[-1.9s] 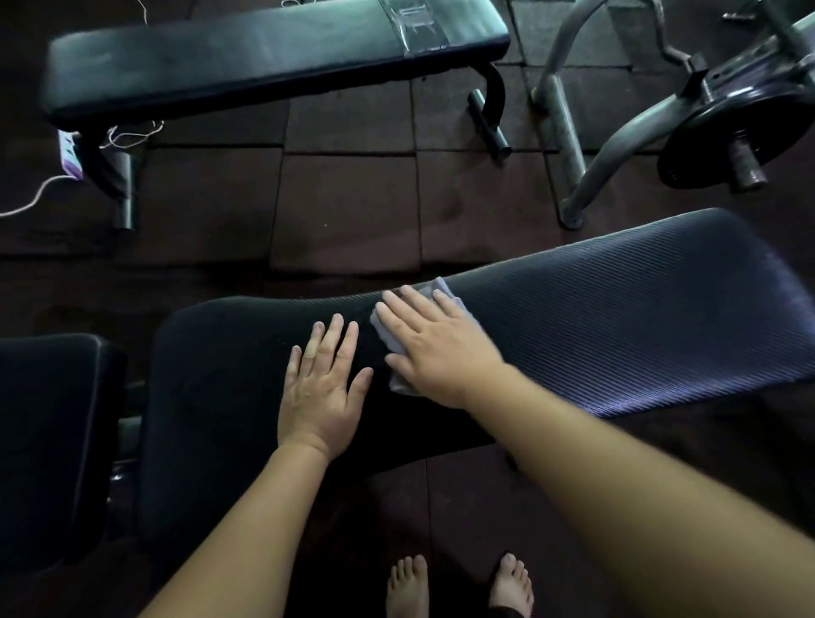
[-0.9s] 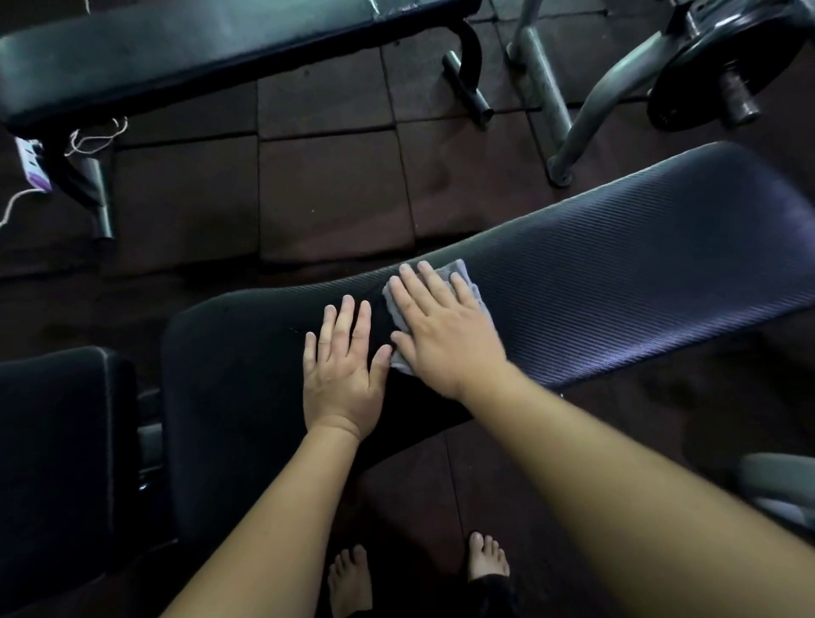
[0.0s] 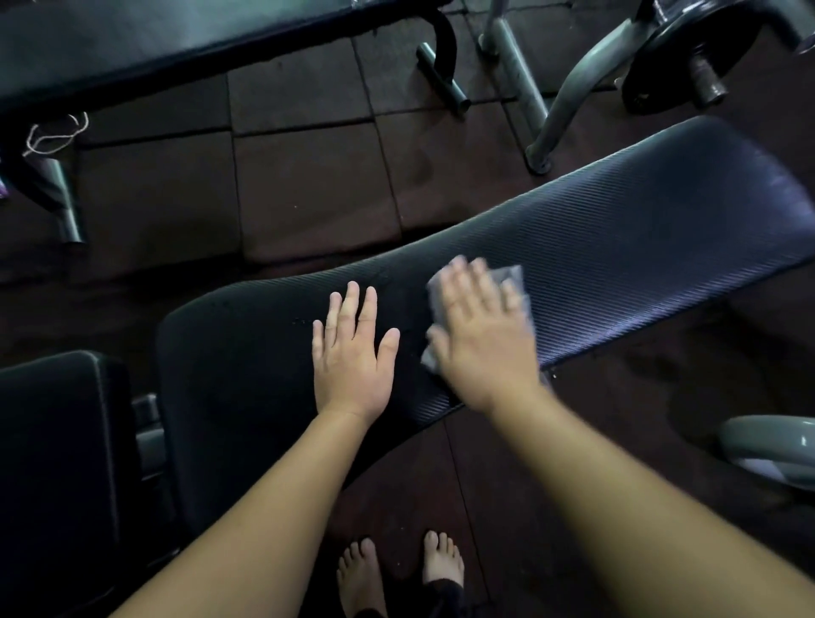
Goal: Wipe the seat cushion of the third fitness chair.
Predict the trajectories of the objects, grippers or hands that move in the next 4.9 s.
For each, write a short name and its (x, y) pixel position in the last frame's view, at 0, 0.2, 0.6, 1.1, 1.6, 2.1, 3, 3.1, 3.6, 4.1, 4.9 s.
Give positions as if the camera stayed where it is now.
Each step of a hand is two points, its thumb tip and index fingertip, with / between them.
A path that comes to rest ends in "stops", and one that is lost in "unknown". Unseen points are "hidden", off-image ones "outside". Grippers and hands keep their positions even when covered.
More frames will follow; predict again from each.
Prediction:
folded gray cleaning cloth: (476, 319) (471, 307) (345, 355) (328, 331) (332, 329) (363, 349) (354, 291) (330, 294) (327, 318) (310, 419) (273, 307)
left hand: (391, 330)/(365, 290) (355, 344)/(333, 300) (281, 372)/(261, 332) (278, 383)/(257, 343) (279, 383)/(258, 343) (279, 383)/(257, 342) (256, 396)/(235, 352) (244, 394)/(228, 350) (217, 405)/(208, 359) (220, 406)/(209, 361) (149, 403)/(133, 355)
right hand: (438, 326)/(455, 271) (435, 324)/(439, 268) (301, 379)/(303, 320) (288, 354)/(287, 296) (289, 347)/(296, 293) (320, 364)/(335, 305) (315, 305)/(325, 255) (283, 301)/(299, 248) (297, 339)/(305, 289) (293, 449)/(276, 392) (231, 310)/(248, 261)

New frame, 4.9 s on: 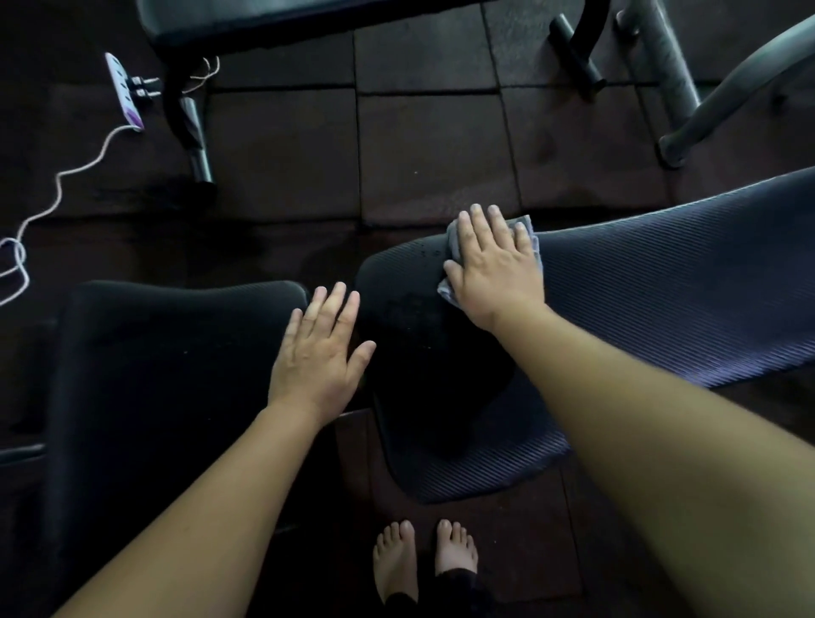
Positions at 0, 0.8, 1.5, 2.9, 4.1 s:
folded gray cleaning cloth: (492, 262) (398, 333) (395, 334) (468, 404) (419, 383)
left hand: (367, 341)/(349, 292) (282, 375)/(261, 328) (284, 382)/(262, 336) stops
right hand: (451, 259)/(469, 212) (362, 365)/(356, 308) (371, 364)/(360, 316) (429, 397)/(464, 347) (395, 404)/(393, 348)

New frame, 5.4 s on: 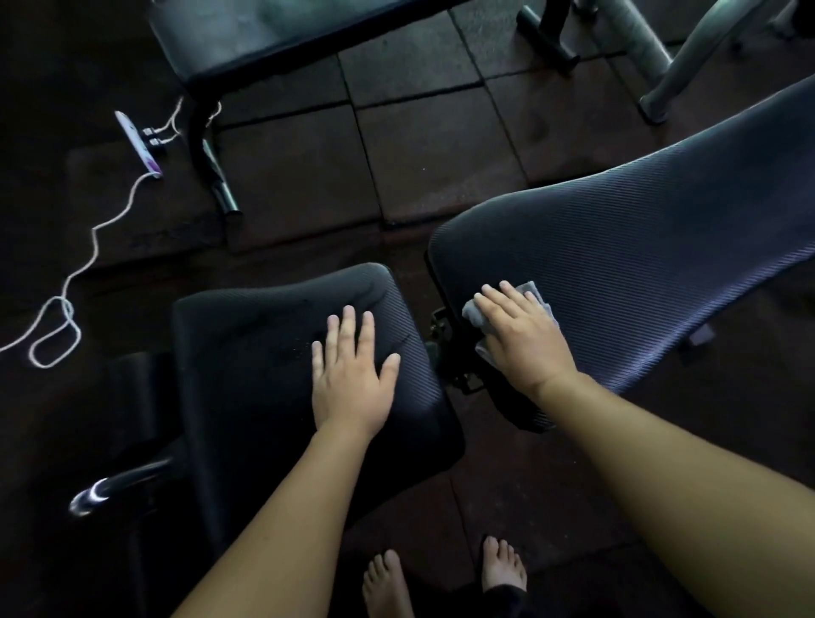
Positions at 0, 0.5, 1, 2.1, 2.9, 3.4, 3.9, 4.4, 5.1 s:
folded gray cleaning cloth: (509, 324) (370, 354) (324, 359) (343, 433) (383, 325) (351, 384) (262, 435) (205, 365) (185, 391)
left hand: (392, 351)/(361, 311) (283, 365)/(257, 325) (269, 375)/(252, 334) (269, 375)/(251, 335) (269, 375)/(249, 335) (266, 374)/(249, 334) (184, 409)/(171, 365) (179, 426)/(170, 382) (182, 450)/(175, 403)
right hand: (483, 341)/(480, 297) (334, 378)/(334, 325) (293, 382)/(295, 327) (317, 463)/(314, 399) (358, 337)/(364, 289) (331, 408)/(324, 357) (245, 473)/(224, 415) (178, 390)/(179, 337) (159, 418)/(163, 364)

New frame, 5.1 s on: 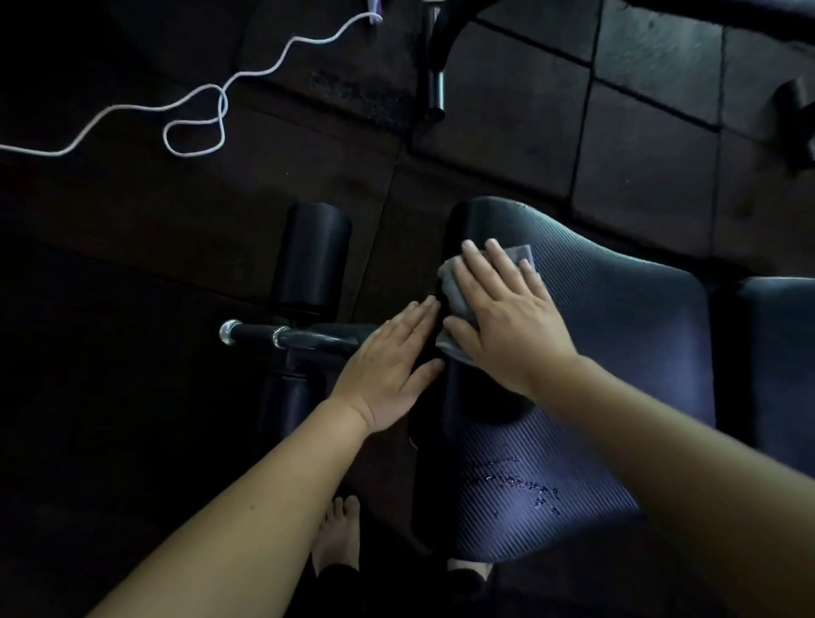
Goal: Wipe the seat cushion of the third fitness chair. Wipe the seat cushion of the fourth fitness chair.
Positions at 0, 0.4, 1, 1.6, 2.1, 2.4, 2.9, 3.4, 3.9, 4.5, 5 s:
folded gray cleaning cloth: (485, 302) (481, 293) (477, 323) (472, 316) (472, 373) (473, 458) (557, 476) (536, 421) (533, 342) (569, 434) (577, 505)
left hand: (440, 357)/(434, 301) (435, 385)/(430, 326) (431, 418)/(425, 357) (423, 464)/(418, 399) (419, 493)/(415, 425) (420, 507)/(416, 435) (443, 532)/(429, 441) (460, 508)/(443, 419) (465, 492)/(446, 403) (473, 486)/(447, 399) (470, 575)/(405, 436)
right hand: (450, 316)/(461, 257) (442, 313)/(445, 253) (440, 336)/(450, 275) (429, 332)/(445, 270) (429, 389)/(450, 323) (436, 469)/(453, 400) (527, 472)/(551, 413) (504, 418)/(522, 358) (503, 347)/(513, 289) (543, 434)/(547, 381) (588, 499)/(560, 394)

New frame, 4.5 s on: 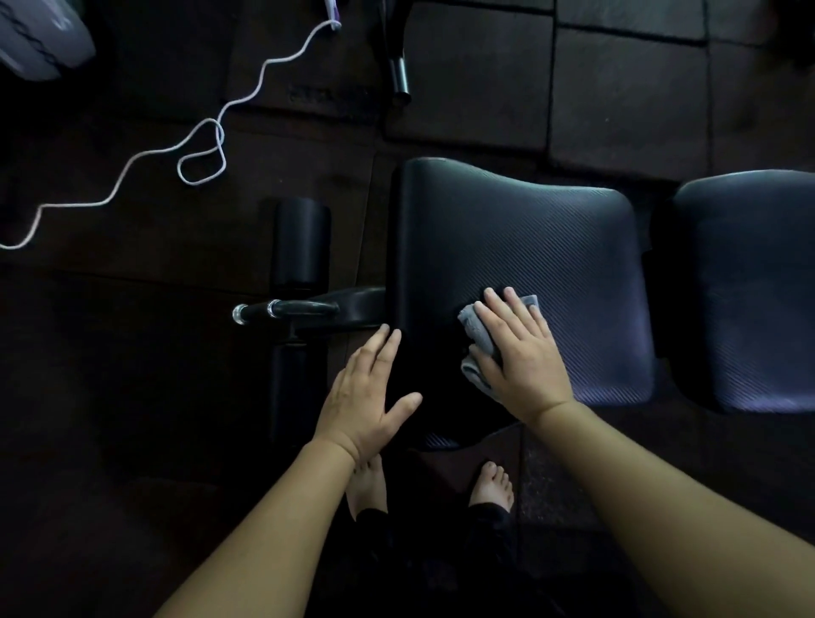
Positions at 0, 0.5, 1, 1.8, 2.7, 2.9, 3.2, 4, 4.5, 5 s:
folded gray cleaning cloth: (499, 343) (415, 350) outside outside outside outside outside outside outside outside
left hand: (418, 391)/(394, 329) (342, 399)/(301, 324) outside outside outside outside outside outside outside outside
right hand: (474, 345)/(479, 304) (410, 338)/(396, 277) outside outside outside outside outside outside outside outside

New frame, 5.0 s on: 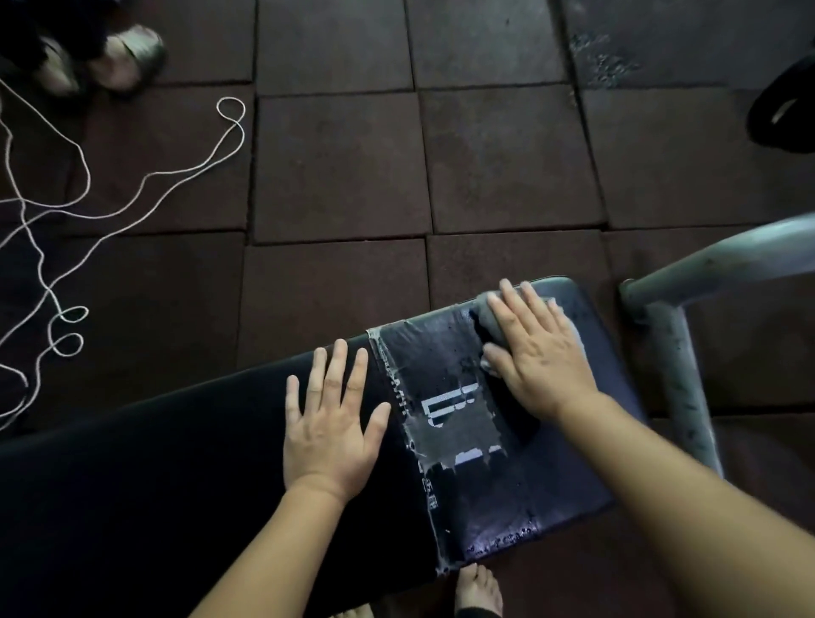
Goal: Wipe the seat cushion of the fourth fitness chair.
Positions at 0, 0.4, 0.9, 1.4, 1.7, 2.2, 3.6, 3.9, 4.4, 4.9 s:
folded gray cleaning cloth: (525, 338) (547, 406) (573, 394) (559, 413) (526, 324) (444, 341) (437, 420) (408, 418) (375, 530) (340, 467)
left hand: (381, 404)/(356, 353) (380, 408)/(356, 356) (379, 408)/(353, 358) (380, 407)/(353, 357) (378, 406)/(353, 357) (375, 402)/(353, 352) (332, 447)/(313, 392) (314, 447)/(294, 393) (228, 485)/(208, 429) (229, 482)/(208, 426)
right hand: (489, 344)/(494, 297) (519, 420)/(513, 367) (550, 406)/(543, 353) (530, 429)/(520, 376) (495, 328)/(499, 282) (408, 341)/(410, 294) (404, 432)/(407, 374) (373, 429)/(375, 371) (341, 556)/(342, 488) (297, 487)/(308, 420)

